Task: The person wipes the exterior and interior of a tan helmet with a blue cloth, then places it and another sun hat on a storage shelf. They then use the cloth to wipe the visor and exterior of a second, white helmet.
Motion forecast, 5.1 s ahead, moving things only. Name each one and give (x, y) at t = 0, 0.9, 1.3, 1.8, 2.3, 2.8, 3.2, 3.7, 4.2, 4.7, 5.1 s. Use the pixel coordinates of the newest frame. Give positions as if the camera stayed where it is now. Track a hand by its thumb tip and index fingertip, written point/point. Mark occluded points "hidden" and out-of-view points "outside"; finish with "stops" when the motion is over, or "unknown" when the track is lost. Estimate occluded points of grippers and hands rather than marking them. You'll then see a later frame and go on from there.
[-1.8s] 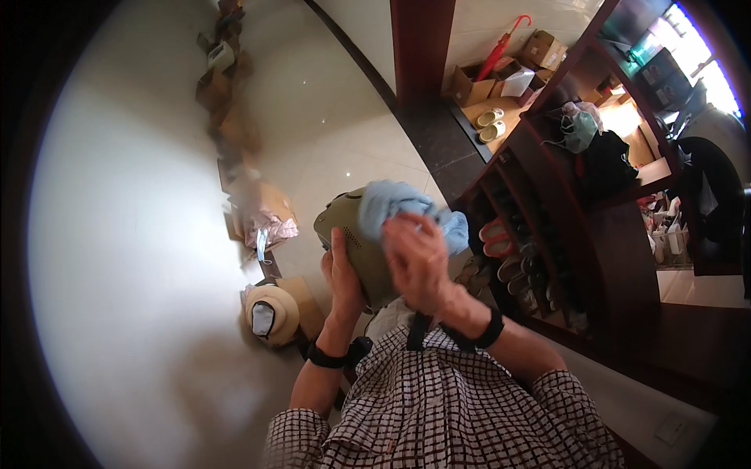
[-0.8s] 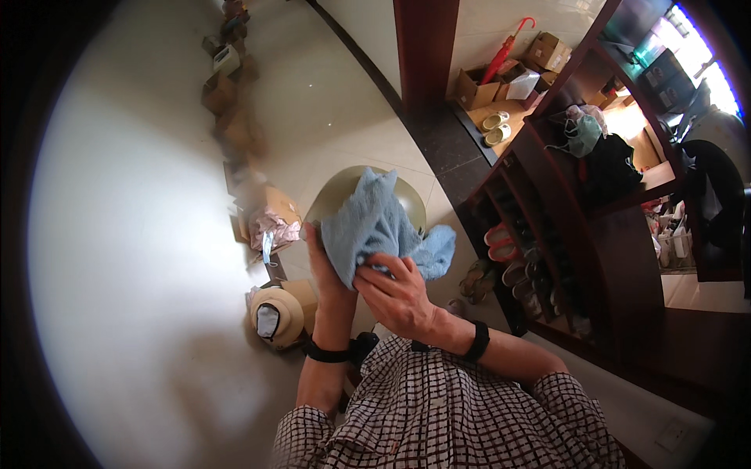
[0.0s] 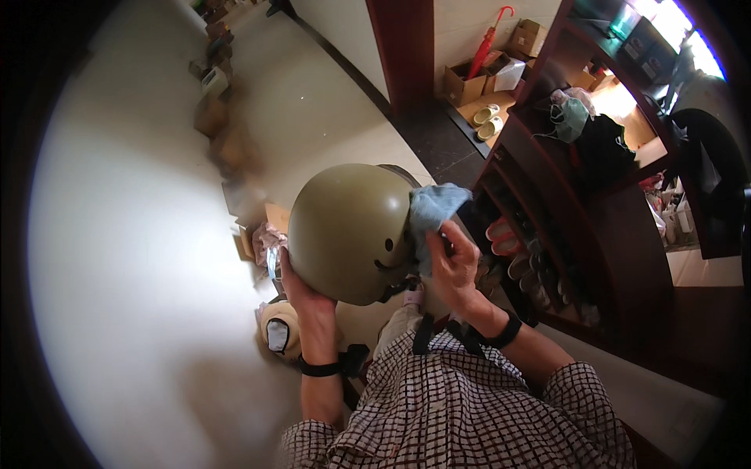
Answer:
tan helmet with smiley face: (353, 233) (359, 271) (336, 265) (322, 248) (346, 251) (355, 271) (399, 315) (394, 311) (379, 308) (382, 308) (366, 328)
blue cloth: (434, 215) (420, 217) (483, 229) (444, 272) (440, 230) (442, 219) (385, 215) (450, 196) (461, 227) (453, 232) (459, 248)
left hand: (281, 252)/(302, 228) (304, 297)/(317, 290) (272, 271)/(297, 254) (244, 275)/(263, 250) (262, 277)/(280, 251) (282, 320)/(294, 289) (374, 327)/(379, 319) (346, 342)/(351, 329) (285, 290)/(311, 279) (276, 292)/(302, 273) (358, 426)/(304, 380)
right hand: (433, 227)/(432, 224) (431, 213)/(429, 205) (547, 187)/(526, 170) (473, 246)/(458, 237) (433, 258)/(428, 236) (443, 221)/(431, 209) (401, 242)/(385, 229) (468, 186)/(452, 173) (466, 232)/(453, 222) (470, 237)/(446, 228) (478, 241)/(465, 230)

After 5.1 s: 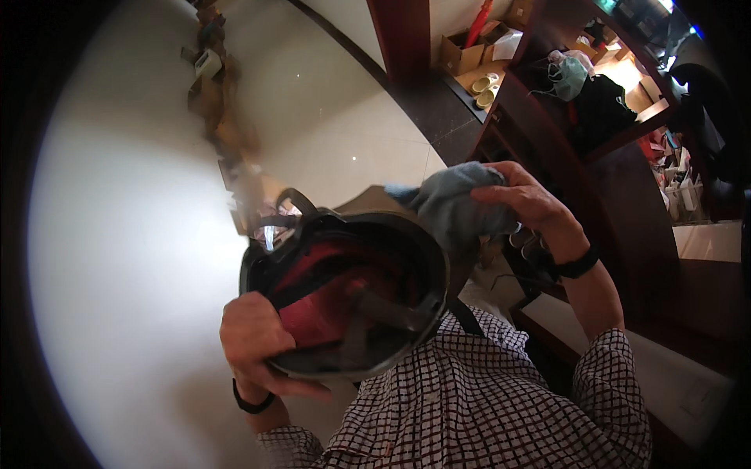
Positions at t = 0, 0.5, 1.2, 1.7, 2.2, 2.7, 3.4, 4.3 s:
tan helmet with smiley face: (349, 293) (356, 315) (369, 340) (376, 336) (377, 337) (383, 340) (388, 339) (373, 334)
blue cloth: (458, 202) (439, 189) (400, 236) (436, 234) (465, 265) (491, 302) (488, 235) (438, 245)
left hand: (339, 410)/(277, 355) (347, 416)/(294, 376) (359, 416)/(315, 391) (367, 418)/(318, 395) (368, 418)/(317, 395) (368, 425)/(319, 398) (379, 428)/(321, 403) (373, 412)/(318, 388)
right hand: (479, 192)/(464, 182) (441, 191)/(430, 175) (446, 254)/(437, 247) (458, 272)/(450, 268) (500, 314)/(485, 315) (522, 339)/(508, 342) (492, 238)/(483, 233) (492, 268)/(484, 267)

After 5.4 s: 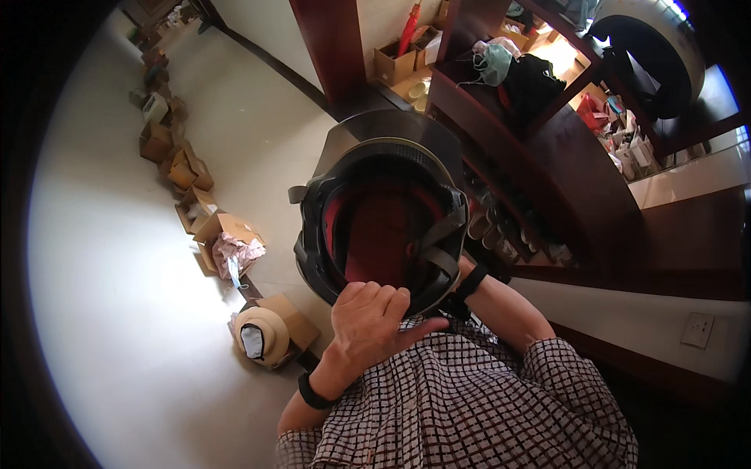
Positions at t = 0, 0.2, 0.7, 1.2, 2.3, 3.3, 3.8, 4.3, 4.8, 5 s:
tan helmet with smiley face: (381, 220) (381, 234) (380, 252) (365, 265) (354, 261) (370, 252) (391, 242) (395, 244) (408, 247) (405, 248)
left hand: (438, 319)/(403, 299) (427, 332)/(399, 299) (421, 320)/(404, 267) (402, 311)/(393, 304) (340, 286)/(347, 295) (486, 302)/(473, 297) (439, 331)/(435, 318) (290, 266)/(319, 261) (306, 259)/(329, 261) (327, 283)/(342, 279)
right hand: (427, 227)/(414, 234) (430, 231)/(419, 238) (424, 238)/(413, 246) (392, 242)/(382, 253) (405, 282)/(405, 268) (420, 234)/(406, 240) (412, 230)/(398, 235) (415, 224)/(401, 229) (425, 224)/(409, 228) (425, 224)/(410, 228)

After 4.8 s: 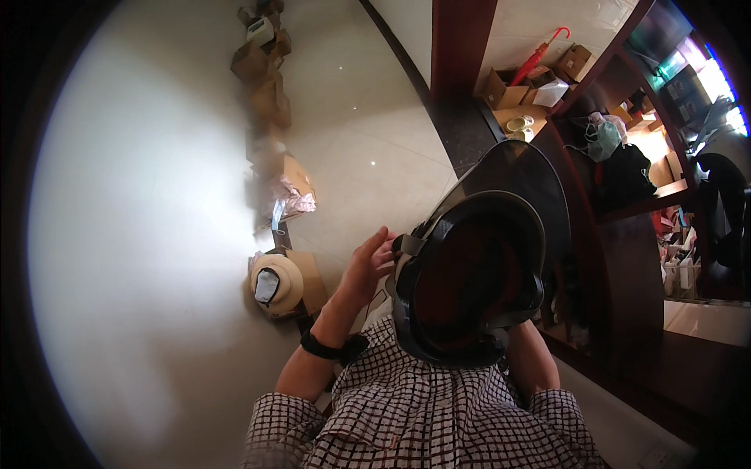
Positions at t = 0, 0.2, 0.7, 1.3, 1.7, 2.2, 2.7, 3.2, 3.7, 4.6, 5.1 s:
tan helmet with smiley face: (472, 264) (472, 263) (475, 263) (473, 266) (475, 269) (476, 269) (475, 269) (476, 270) (475, 272) (481, 277) (481, 286)
left hand: (381, 232)/(399, 243) (389, 263)/(400, 266) (340, 232)/(349, 215) (297, 242)/(301, 205) (262, 222)/(280, 184) (245, 216)/(267, 187) (240, 212)/(259, 170) (226, 200)/(246, 184) (195, 197)/(242, 207) (232, 219)/(280, 247) (162, 213)/(223, 262)
right hand: (496, 250)/(480, 248) (497, 250)/(480, 247) (492, 250)/(475, 247) (490, 249)/(474, 248) (491, 254)/(474, 252) (489, 256)/(472, 256) (488, 254)/(471, 253) (489, 252)/(471, 252) (488, 253)/(470, 253) (489, 253)/(468, 250) (487, 250)/(464, 246)

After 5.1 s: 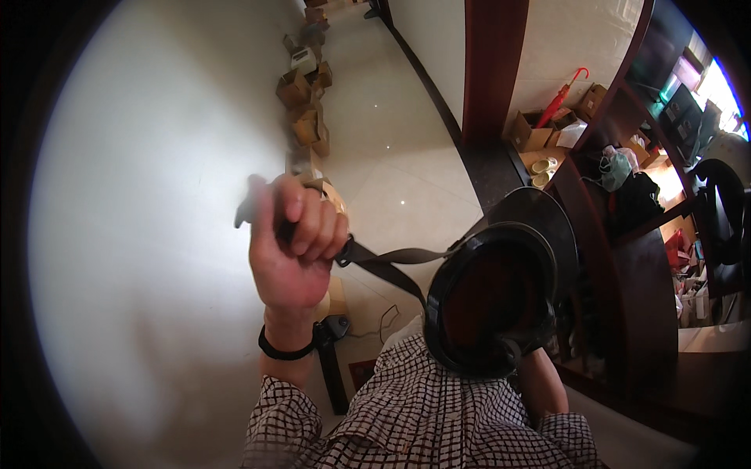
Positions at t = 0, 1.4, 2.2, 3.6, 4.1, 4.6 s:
tan helmet with smiley face: (495, 290) (466, 277) (463, 246) (545, 221) (535, 268) (495, 241)
blue cloth: hidden (420, 249) (477, 220) (455, 212) (468, 243) (521, 249)
left hand: (263, 173)/(305, 214) (364, 119)/(382, 170) (405, 86)/(419, 127) (455, 96)/(462, 138) (492, 136)/(497, 158) (527, 275)/(549, 252)
right hand: (505, 273)/(485, 270) (401, 270)/(413, 248) (493, 221)/(500, 206) (425, 217)/(441, 220) (462, 235)/(471, 236) (501, 254)/(503, 247)

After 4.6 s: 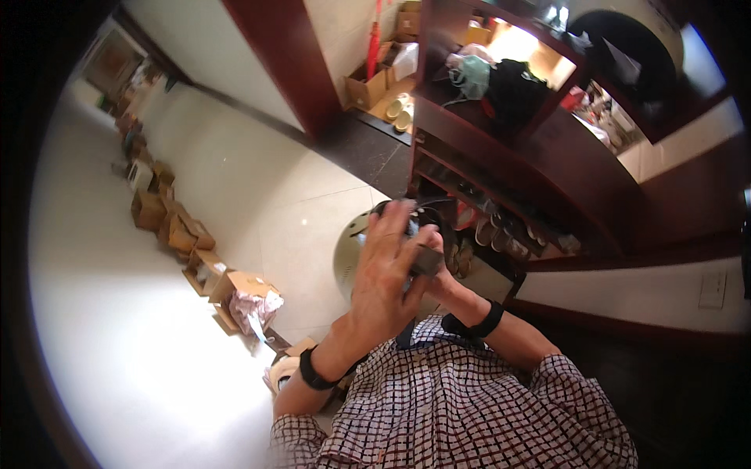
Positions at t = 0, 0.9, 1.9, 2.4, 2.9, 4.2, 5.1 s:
tan helmet with smiley face: (381, 252) (392, 252) (395, 246) (345, 179) (447, 214) (621, 142) (585, 176)
blue cloth: (413, 232) (413, 251) (426, 278) (442, 311) (464, 309) (530, 315) (514, 319)
left hand: (431, 266)/(437, 232) (385, 311)/(361, 294) (347, 237)/(362, 228) (292, 223)/(302, 193) (366, 264)/(400, 219) (593, 135)/(607, 117) (556, 202)/(571, 187)
right hand: (398, 251)/(395, 244) (416, 222)/(414, 220) (431, 269)/(428, 262) (442, 301)/(437, 307) (470, 281)/(447, 286) (550, 313)/(542, 307) (527, 323)/(520, 314)

